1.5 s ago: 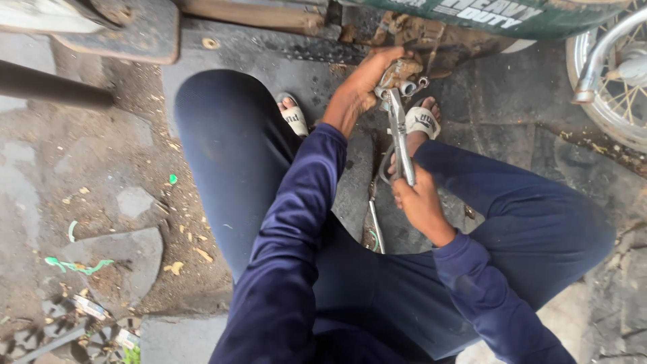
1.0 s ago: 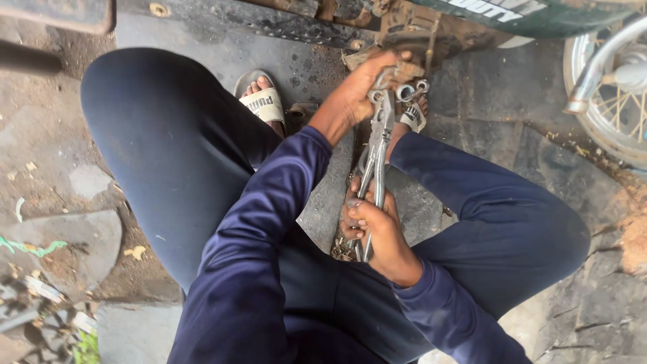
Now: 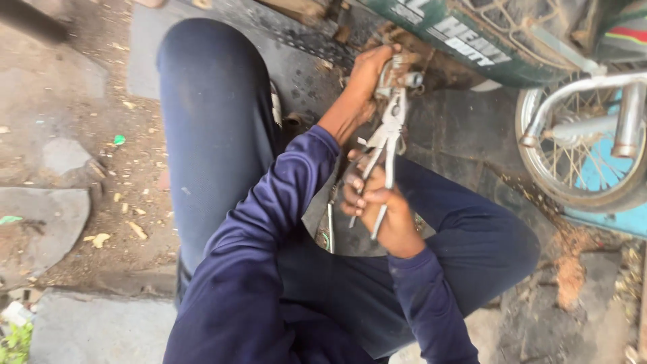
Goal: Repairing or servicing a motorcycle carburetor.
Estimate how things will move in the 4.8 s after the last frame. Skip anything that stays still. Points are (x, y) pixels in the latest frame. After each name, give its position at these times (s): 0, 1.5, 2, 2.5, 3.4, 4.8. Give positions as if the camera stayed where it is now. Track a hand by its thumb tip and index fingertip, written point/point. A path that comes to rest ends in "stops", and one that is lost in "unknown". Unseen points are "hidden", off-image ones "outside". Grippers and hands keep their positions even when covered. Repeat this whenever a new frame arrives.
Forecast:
metal carburetor: (400, 75) (378, 39) (382, 41) (380, 43) (376, 47) (357, 91)
steel combination pliers: (387, 140) (362, 111) (380, 114) (387, 113) (373, 114) (363, 107)
left hand: (396, 48)/(407, 53) (376, 10)/(402, 34) (389, 9)/(392, 25) (378, 5)/(393, 19) (388, 16)/(398, 23) (379, 94)/(377, 105)
right hand: (372, 196)/(352, 160) (352, 168)/(343, 139) (364, 163)/(352, 137) (385, 136)/(375, 136) (362, 139)/(354, 144) (358, 156)/(385, 137)

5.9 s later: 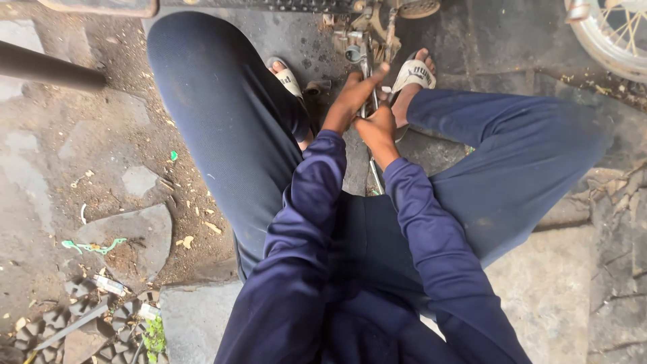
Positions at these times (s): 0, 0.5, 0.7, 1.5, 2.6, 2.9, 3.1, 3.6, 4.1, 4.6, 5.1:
metal carburetor: (353, 47) (348, 45) (353, 41) outside outside outside outside outside outside outside outside
steel combination pliers: (370, 89) (367, 78) (375, 76) (367, 82) (364, 57) (353, 64) (344, 65) (481, 33) (568, 0) (368, 40) (366, 41)
left hand: (381, 65)/(373, 79) (345, 27)/(346, 38) (344, 28)/(339, 33) (358, 10)/(367, 8) outside outside outside outside outside outside outside
right hand: (351, 114)/(370, 99) (373, 127)/(388, 109) (389, 117)/(404, 102) (349, 135)/(371, 120) (344, 116)/(370, 97) (348, 107)/(354, 98) (351, 110)/(349, 97) (421, 82)/(435, 78) (474, 64)/(507, 41) (376, 95)/(371, 85) (375, 95)/(373, 81)

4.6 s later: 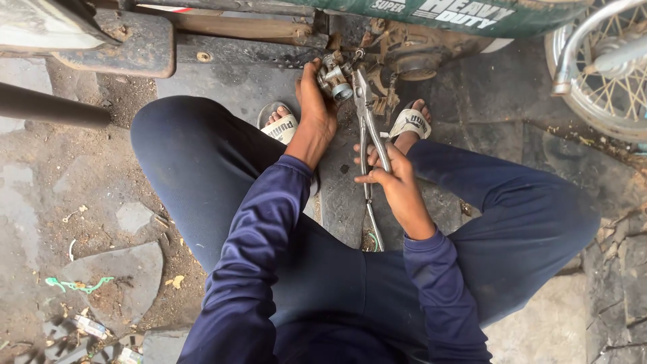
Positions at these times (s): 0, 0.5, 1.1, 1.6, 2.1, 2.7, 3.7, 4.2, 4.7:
metal carburetor: (335, 77) (339, 76) (329, 69) (335, 68) (341, 80) (354, 70) (335, 85) (339, 81) (340, 81)
steel combination pliers: (367, 117) (366, 114) (364, 112) (366, 119) (368, 125) (374, 120) (361, 153) (365, 141) (364, 135)
left hand: (314, 62)/(315, 64) (318, 65)/(328, 62) (318, 58)/(312, 54) (331, 49)/(324, 52) (335, 55)/(325, 57) (342, 50)/(326, 52) (319, 67)/(324, 71) (317, 68)/(321, 72) (326, 63)/(325, 69)
right hand: (374, 170)/(370, 161) (373, 166)/(372, 153) (375, 166)/(373, 155) (357, 163)/(363, 154) (351, 167)/(357, 152) (355, 166)/(363, 153) (363, 183)/(363, 165) stops

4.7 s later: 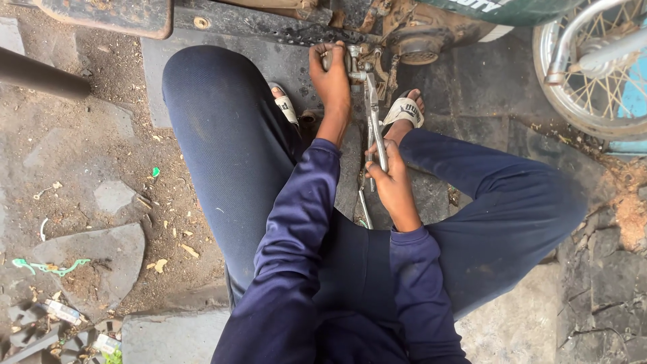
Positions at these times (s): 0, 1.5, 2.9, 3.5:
metal carburetor: (350, 63) (358, 68) (380, 67) (359, 70)
steel combination pliers: (374, 116) (377, 111) (386, 129) (379, 127)
left hand: (338, 43)/(335, 49) (349, 44)/(339, 49) (377, 46)/(359, 41) (349, 45)/(349, 47)
right hand: (369, 163)/(371, 151) (377, 149)/(380, 132) (374, 177)/(381, 164) (362, 171)/(368, 159)

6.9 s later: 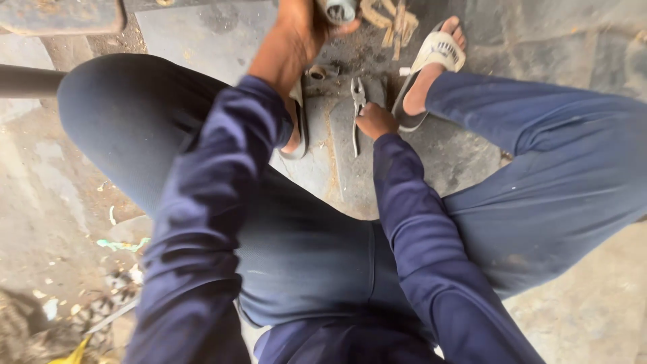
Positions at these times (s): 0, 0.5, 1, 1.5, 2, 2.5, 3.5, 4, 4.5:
metal carburetor: hidden (336, 5) (354, 5) (357, 8) (356, 9) (344, 15) outside outside outside
steel combination pliers: (359, 109) (340, 112) (340, 112) (340, 112) (340, 112) (340, 112) (354, 116) (356, 118) (393, 86)
right hand: (359, 117)/(364, 115) (357, 99)/(359, 88) (362, 37)/(361, 16) (363, 32)/(365, 18) (365, 32)/(363, 15) (365, 22)/(361, 5) (350, 130)/(369, 115) (354, 144)/(369, 115) (416, 102)/(396, 97)

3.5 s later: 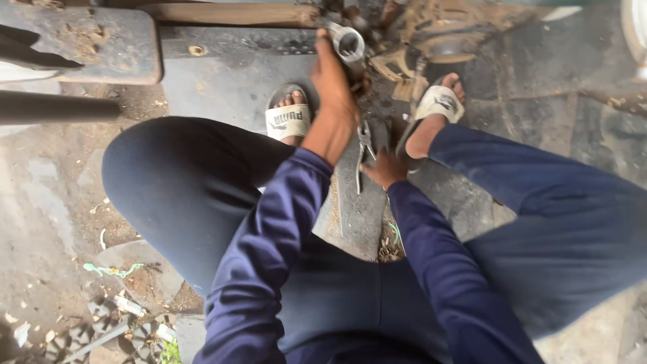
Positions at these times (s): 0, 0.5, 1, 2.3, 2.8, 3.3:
metal carburetor: (347, 42) (343, 48) (348, 35) (368, 79) hidden hidden
steel combination pliers: (364, 152) (363, 152) (418, 140) (410, 129) (403, 119) (418, 129)
left hand: (316, 32)/(350, 48) (309, 23)/(325, 34) (316, 18)/(325, 20) (340, 40)/(350, 55) unknown
right hand: (360, 166)/(379, 152) (359, 177)/(375, 151) (442, 160)/(420, 151) (426, 155)/(408, 147) (425, 153)/(423, 141) (438, 149)/(405, 146)

